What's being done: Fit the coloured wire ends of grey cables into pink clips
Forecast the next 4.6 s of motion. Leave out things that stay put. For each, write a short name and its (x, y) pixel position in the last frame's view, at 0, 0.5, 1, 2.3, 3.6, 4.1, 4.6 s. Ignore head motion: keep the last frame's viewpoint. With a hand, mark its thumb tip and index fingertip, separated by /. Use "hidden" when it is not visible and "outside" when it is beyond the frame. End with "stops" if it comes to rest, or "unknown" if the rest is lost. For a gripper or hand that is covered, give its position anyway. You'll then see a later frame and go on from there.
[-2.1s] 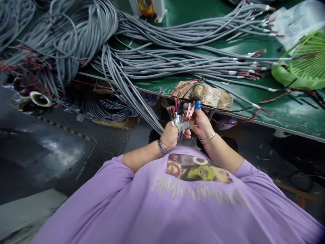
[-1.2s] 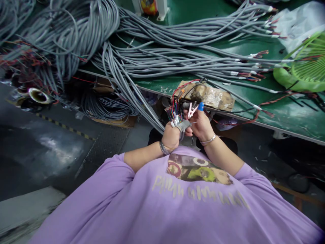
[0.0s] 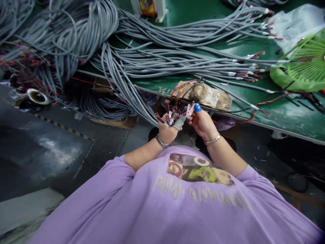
bundle of grey cables with coloured wire ends: (136, 101) (136, 102) (136, 103) (130, 106) (133, 103) (131, 102) (134, 106)
left hand: (188, 118)/(181, 119) (187, 120)/(182, 121) (186, 124)/(182, 125) (180, 123)/(184, 130) (182, 123)/(183, 129) (177, 121)/(183, 128) (182, 125)/(180, 131)

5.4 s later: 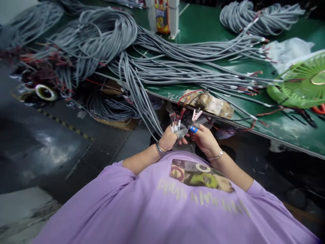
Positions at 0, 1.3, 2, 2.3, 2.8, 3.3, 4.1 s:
left hand: (191, 130)/(186, 133) (192, 129)/(187, 134) (191, 127)/(187, 133) (190, 125)/(185, 131) (197, 130)/(190, 131) (197, 127)/(190, 129) (195, 127)/(189, 129)
right hand: (190, 128)/(193, 131) (189, 128)/(190, 128) (190, 127)/(193, 130) (189, 129)/(193, 132) (209, 108)/(196, 119) (205, 103)/(193, 114) (203, 106)/(194, 116)

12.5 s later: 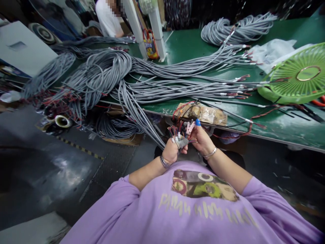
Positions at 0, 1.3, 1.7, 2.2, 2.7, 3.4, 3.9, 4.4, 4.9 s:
right hand: (198, 117)/(187, 127) (198, 118)/(188, 127) (191, 124)/(189, 128) (194, 118)/(186, 127) (198, 117)/(187, 127) (194, 118)/(188, 124) (192, 134)/(187, 139) (188, 139)/(187, 140) (185, 137)/(189, 140)

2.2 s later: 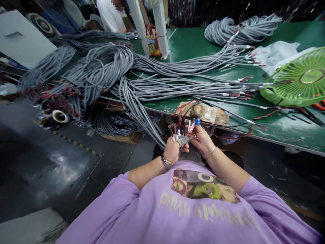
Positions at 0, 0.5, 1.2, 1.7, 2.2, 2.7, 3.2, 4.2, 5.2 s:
left hand: (190, 136)/(186, 140) (187, 138)/(183, 143) (189, 134)/(184, 140) (187, 140)/(183, 144) (189, 138)/(186, 144) (188, 139)/(186, 145) (183, 135)/(182, 140) (191, 138)/(187, 143) (189, 140)/(186, 143)
right hand: (196, 117)/(187, 126) (200, 116)/(188, 126) (196, 117)/(189, 124) (193, 133)/(188, 138) (189, 138)/(187, 139) (186, 136)/(190, 140) (186, 141)/(189, 143) (196, 117)/(189, 126) (198, 118)/(190, 128)

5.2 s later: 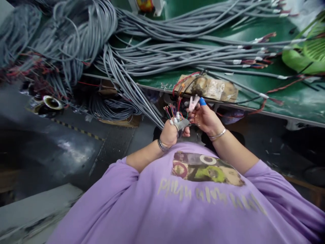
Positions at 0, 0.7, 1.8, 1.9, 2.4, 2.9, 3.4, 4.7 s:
right hand: (201, 94)/(191, 107) (198, 92)/(190, 104) (200, 97)/(191, 107) (199, 95)/(188, 106) (202, 93)/(190, 105) (199, 96)/(193, 105) (199, 92)/(191, 103) (201, 92)/(186, 101)

